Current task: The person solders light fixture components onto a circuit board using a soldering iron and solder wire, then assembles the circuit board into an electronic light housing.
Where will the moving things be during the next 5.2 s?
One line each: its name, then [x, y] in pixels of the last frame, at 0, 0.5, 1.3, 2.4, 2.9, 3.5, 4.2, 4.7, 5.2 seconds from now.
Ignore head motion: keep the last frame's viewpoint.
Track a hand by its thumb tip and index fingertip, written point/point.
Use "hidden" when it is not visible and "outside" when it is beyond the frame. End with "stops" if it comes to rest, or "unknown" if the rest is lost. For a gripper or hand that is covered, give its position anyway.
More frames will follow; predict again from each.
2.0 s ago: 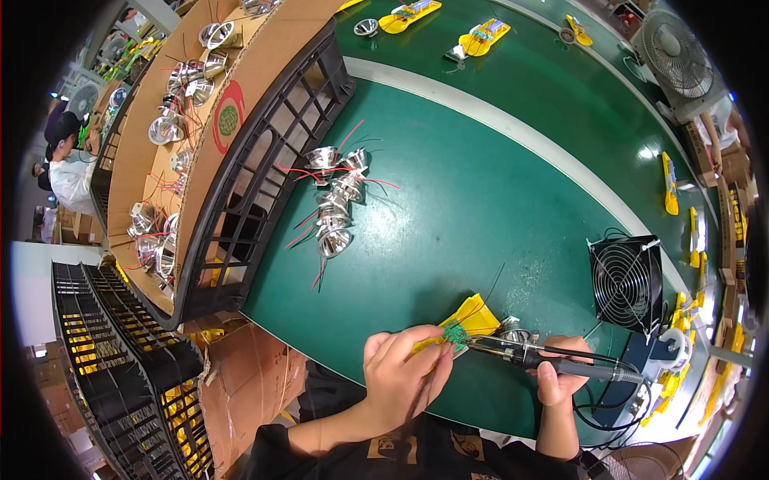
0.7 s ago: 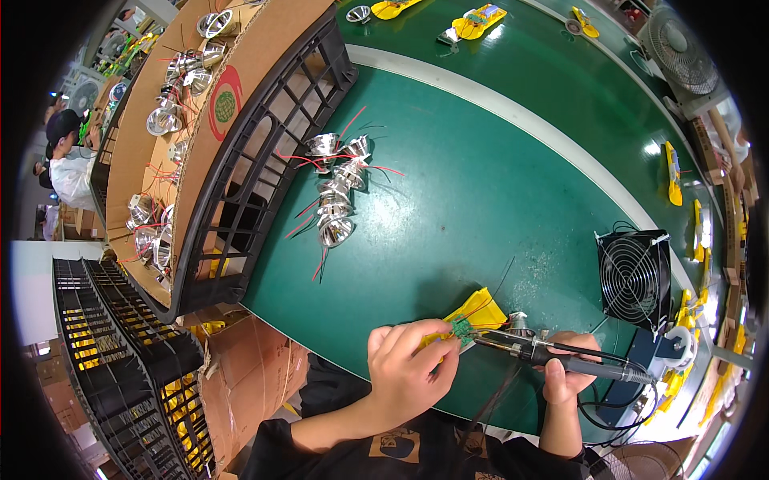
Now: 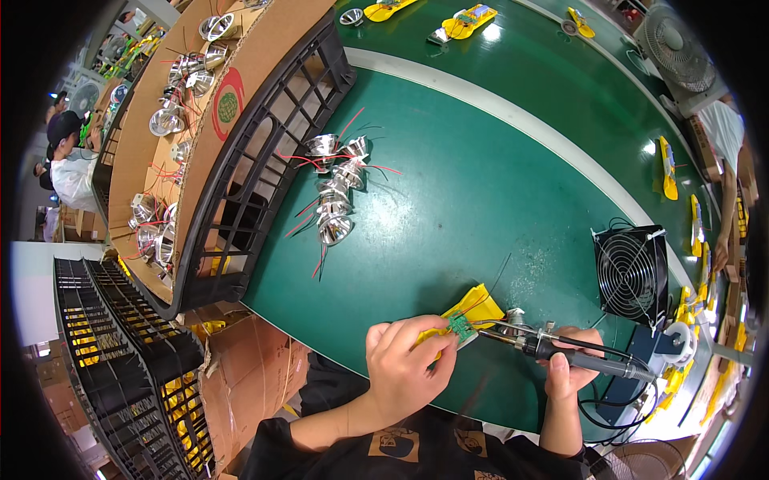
soldering iron with solder feeder: [558, 352] [567, 356] [581, 352] [567, 350] [559, 349] [559, 349] [574, 348] [605, 354] [573, 340]
yellow light housing with circuit board: [454, 322] [452, 324] [440, 337] [454, 327] [452, 324] [455, 324] [452, 324] [448, 292] [541, 44]
silver reflector with wires: [514, 319] [514, 319] [514, 319] [514, 319] [514, 319] [514, 319] [514, 319] [510, 312] [564, 34]
left hand: [446, 342]/[448, 340] [441, 338]/[443, 337] [442, 412]/[468, 389] [454, 347]/[452, 345] [453, 347]/[449, 345] [454, 346]/[449, 345] [442, 349]/[444, 347] [434, 317]/[431, 284] [541, 62]/[530, 43]
right hand: [551, 355]/[560, 338] [564, 360]/[574, 340] [582, 351]/[588, 335] [561, 350]/[566, 337] [548, 347]/[554, 339] [550, 347]/[556, 337] [571, 348]/[578, 333] [593, 343]/[608, 338] [548, 324]/[553, 317]

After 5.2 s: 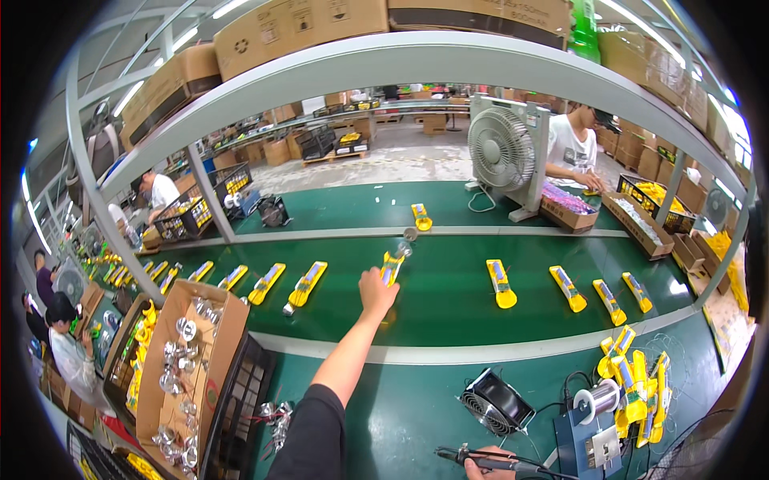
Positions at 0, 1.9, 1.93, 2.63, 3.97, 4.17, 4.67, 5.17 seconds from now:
soldering iron with solder feeder: [495, 461] outside outside [504, 471] outside outside stops
yellow light housing with circuit board: [392, 266] [341, 306] stops
yellow light housing with circuit board: [500, 282] [385, 470] [385, 470] [382, 470] [391, 472] stops
silver reflector with wires: [406, 244] [356, 275] stops
left hand: [395, 283]/[383, 273] outside outside [302, 411]/[300, 405] outside stops
right hand: [462, 462]/[468, 456] outside/[511, 471] outside/[511, 470] [490, 476]/[496, 461] outside outside outside outside

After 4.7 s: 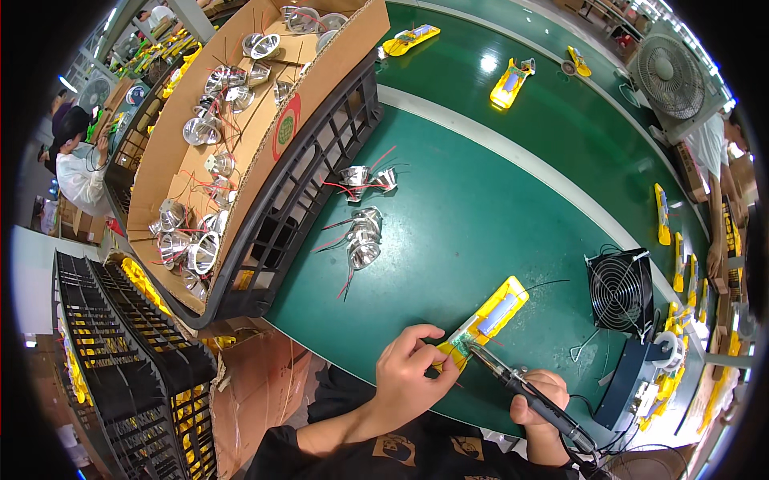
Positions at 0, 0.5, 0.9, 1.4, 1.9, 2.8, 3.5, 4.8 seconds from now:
soldering iron with solder feeder: [531, 396] [533, 397] [534, 396] [540, 403] [550, 402] [538, 398] stops
left hand: [445, 358]/[439, 360] [445, 356]/[440, 358] [446, 357]/[441, 359] [439, 367]/[442, 359] [442, 377]/[452, 370] [448, 360]/[445, 358] stops
right hand: [511, 392]/[519, 386] [509, 392]/[520, 384] [513, 398]/[521, 387] [523, 408]/[530, 395] [535, 397]/[550, 389] [516, 396]/[522, 387] [514, 395]/[523, 388] [520, 399]/[525, 388]

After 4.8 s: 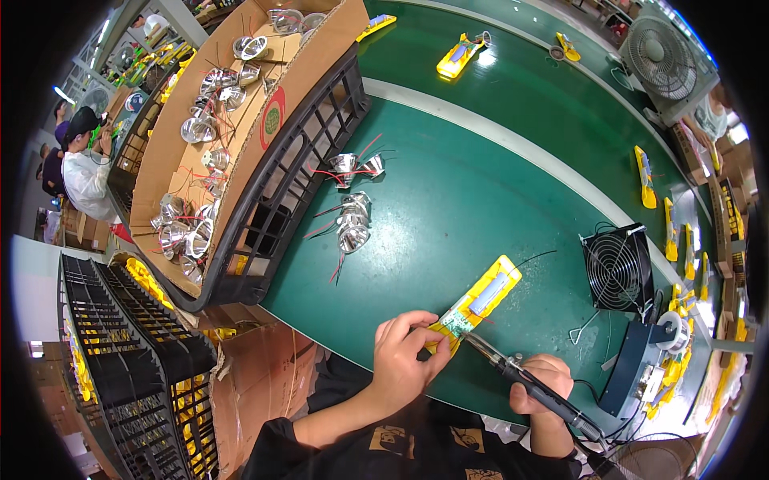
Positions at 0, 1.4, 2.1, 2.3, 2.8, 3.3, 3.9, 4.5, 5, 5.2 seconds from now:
soldering iron with solder feeder: [533, 386] [534, 386] [573, 415] [561, 405] [544, 373] [530, 349] [567, 393] [564, 372] [572, 368] [570, 388]
yellow light housing with circuit board: [478, 301] [477, 302] [480, 268] [526, 157] [537, 76] stops
yellow light housing with circuit board: [645, 176] [645, 176] [645, 176] [645, 176] [645, 176] [614, 161] [454, 306] stops
left hand: [440, 340]/[437, 340] [440, 342]/[437, 340] [458, 312]/[449, 274] [517, 189]/[505, 160] [610, 131]/[598, 122] [587, 173]/[576, 176] [403, 322]/[392, 320] [391, 144]/[389, 146] [400, 308]/[401, 296] [408, 329]/[404, 322]
right hand: [516, 381]/[522, 371] [511, 383]/[527, 371] [563, 417]/[564, 404] [549, 401]/[553, 394] [570, 347]/[579, 346] [548, 355]/[556, 357] [569, 407]/[573, 396] [568, 391]/[574, 379] [568, 381]/[570, 370] [558, 393]/[571, 373]

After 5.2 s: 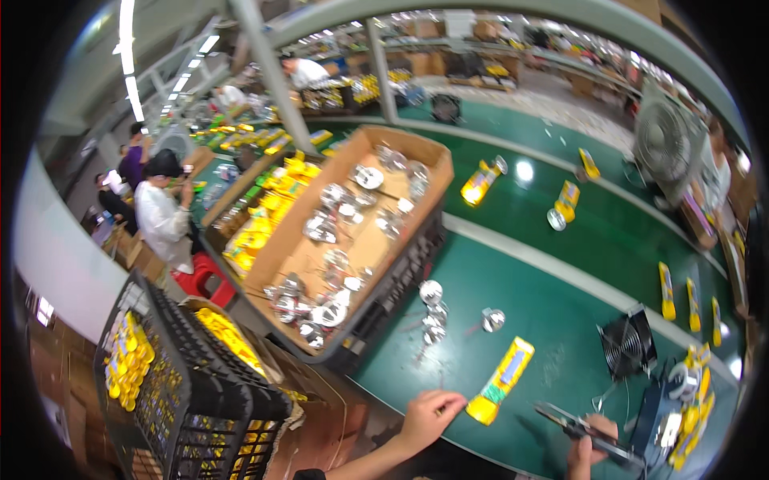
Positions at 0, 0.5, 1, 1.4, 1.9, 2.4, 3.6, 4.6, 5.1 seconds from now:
soldering iron with solder feeder: [591, 437] [556, 438] [548, 440] stops
silver reflector with wires: hidden hidden hidden hidden hidden hidden [455, 405] [465, 416] [466, 416]
left hand: [464, 403]/[461, 398] [470, 410]/[467, 408] [479, 412]/[474, 411] [478, 413]/[474, 412] [478, 412]/[475, 410] [479, 411]/[474, 411] [438, 406]/[435, 393] [478, 417]/[475, 415] [478, 417]/[475, 415]
right hand: [581, 441]/[591, 426] [542, 439]/[547, 437] [524, 442]/[537, 433] [526, 440]/[539, 435] [524, 443]/[537, 434] stops

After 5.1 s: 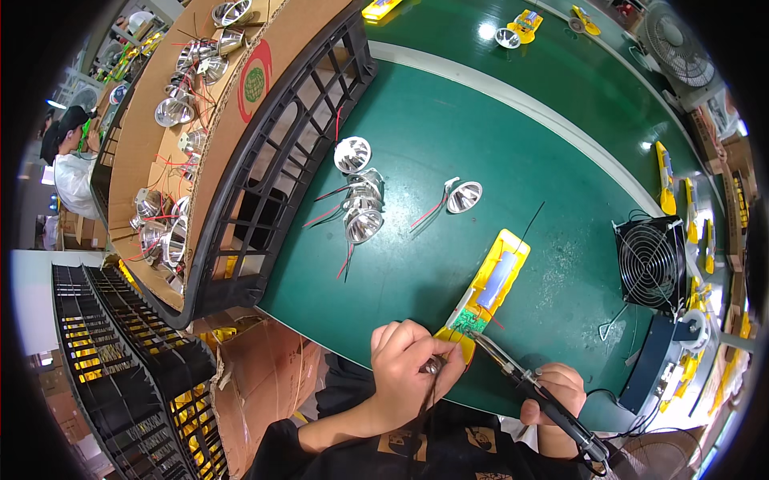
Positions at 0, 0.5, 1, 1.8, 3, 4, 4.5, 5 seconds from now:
soldering iron with solder feeder: [543, 398] [543, 397] [541, 396] [573, 421] [611, 358] [566, 366] [562, 363] [560, 364]
yellow light housing with circuit board: [487, 294] [487, 293] [486, 293] [477, 292] [458, 331] stops
silver reflector with wires: [431, 365] [432, 365] [431, 366] hidden [528, 315] stops
left hand: [451, 349]/[446, 350] [451, 349]/[447, 351] [449, 350]/[446, 350] [465, 350]/[448, 307] [453, 353]/[457, 344] [452, 356]/[449, 350] stops

